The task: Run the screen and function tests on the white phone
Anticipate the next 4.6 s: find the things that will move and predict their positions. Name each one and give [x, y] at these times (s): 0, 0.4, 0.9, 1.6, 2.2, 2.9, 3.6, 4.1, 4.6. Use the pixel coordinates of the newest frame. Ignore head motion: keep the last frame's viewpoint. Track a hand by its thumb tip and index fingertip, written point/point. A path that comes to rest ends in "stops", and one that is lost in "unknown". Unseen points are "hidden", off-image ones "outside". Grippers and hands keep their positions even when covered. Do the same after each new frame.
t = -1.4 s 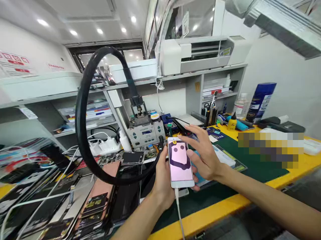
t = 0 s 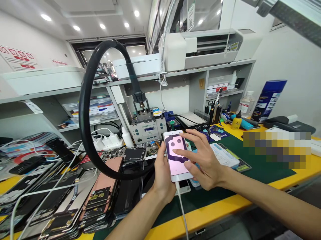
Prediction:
left hand: [166, 142]/[181, 141] [166, 143]/[181, 142] [166, 142]/[181, 142] [167, 142]/[187, 143] [167, 142]/[189, 144] [165, 142]/[188, 144] [166, 141]/[183, 140] stops
right hand: [187, 163]/[176, 153] [187, 164]/[175, 154] [190, 163]/[178, 155] [193, 158]/[180, 153] [194, 154]/[182, 149] [202, 154]/[187, 145] [193, 161]/[182, 150] [193, 160]/[181, 148] [191, 161]/[179, 151]

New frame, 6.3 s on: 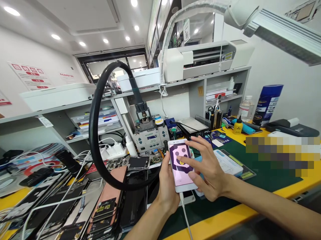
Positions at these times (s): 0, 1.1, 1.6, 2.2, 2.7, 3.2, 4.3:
white smartphone with charging cable: [183, 165] [183, 165] [180, 164] [178, 161] stops
left hand: [170, 151]/[185, 149] [171, 152]/[188, 152] [168, 151]/[192, 155] [166, 150]/[184, 151] [166, 150]/[186, 150] [165, 150]/[183, 149] [165, 150]/[181, 146]
right hand: [192, 174]/[180, 160] [197, 165]/[186, 154] [203, 153]/[193, 148] [201, 171]/[192, 173] [199, 177]/[189, 178] [197, 183]/[183, 177] [191, 187]/[180, 178]

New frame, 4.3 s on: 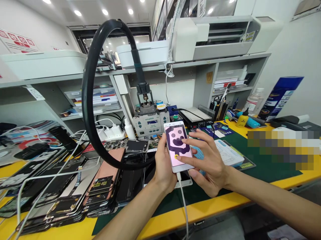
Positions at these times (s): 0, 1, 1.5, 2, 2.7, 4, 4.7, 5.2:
white smartphone with charging cable: [179, 146] [178, 146] [178, 145] [178, 145] [179, 146] [179, 146] [177, 145] [173, 141]
left hand: [167, 133]/[184, 130] [166, 133]/[185, 133] [166, 133]/[187, 134] [166, 133]/[185, 133] [166, 133]/[183, 131] [167, 132]/[187, 133] [164, 132]/[187, 133] [159, 131]/[181, 131]
right hand: [192, 171]/[181, 161] [197, 166]/[187, 163] [201, 161]/[189, 158] [204, 157]/[193, 158] [192, 174]/[179, 160] [192, 187]/[178, 174] [206, 161]/[194, 158] [202, 162]/[188, 157]

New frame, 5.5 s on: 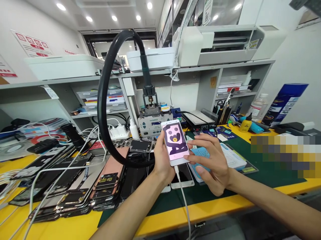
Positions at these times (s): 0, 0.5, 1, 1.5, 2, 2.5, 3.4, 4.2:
white smartphone with charging cable: [176, 142] [176, 143] [177, 143] [178, 145] [179, 146] [178, 146] [180, 148] [182, 150]
left hand: [164, 131]/[184, 133] [166, 132]/[185, 136] [166, 132]/[187, 135] [168, 134]/[186, 137] [170, 135]/[187, 139] [168, 134]/[187, 138] [169, 136]/[188, 139] [172, 139]/[189, 138]
right hand: [199, 167]/[186, 159] [194, 171]/[181, 160] [196, 169]/[184, 157] [197, 159]/[189, 153] [203, 174]/[202, 177] [211, 170]/[210, 170] [205, 171]/[204, 172] [203, 175]/[197, 172]

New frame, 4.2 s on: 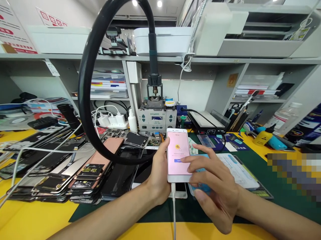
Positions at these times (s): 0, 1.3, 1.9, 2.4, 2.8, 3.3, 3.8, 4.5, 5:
white smartphone with charging cable: [179, 155] [178, 155] [191, 148] [187, 150] [191, 153] [192, 156] stops
left hand: [170, 139]/[191, 142] [171, 139]/[187, 143] [187, 140]/[199, 140] [183, 137]/[199, 139] [184, 135]/[200, 136] [181, 134]/[198, 137] stops
right hand: [201, 193]/[192, 189] [200, 170]/[193, 166] [212, 169]/[210, 168] [210, 168]/[203, 165] [201, 172]/[197, 161] [198, 174]/[194, 159] [197, 175]/[194, 159] [198, 178]/[193, 161] [197, 178]/[194, 160]

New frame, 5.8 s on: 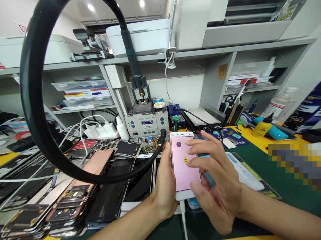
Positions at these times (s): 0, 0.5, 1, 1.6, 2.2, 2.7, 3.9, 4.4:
right hand: [196, 185]/[190, 169] [197, 181]/[191, 170] [199, 189]/[192, 182] [203, 188]/[194, 188] [202, 193]/[192, 190] [200, 194]/[191, 188] [204, 184]/[196, 184] [205, 182]/[196, 180]

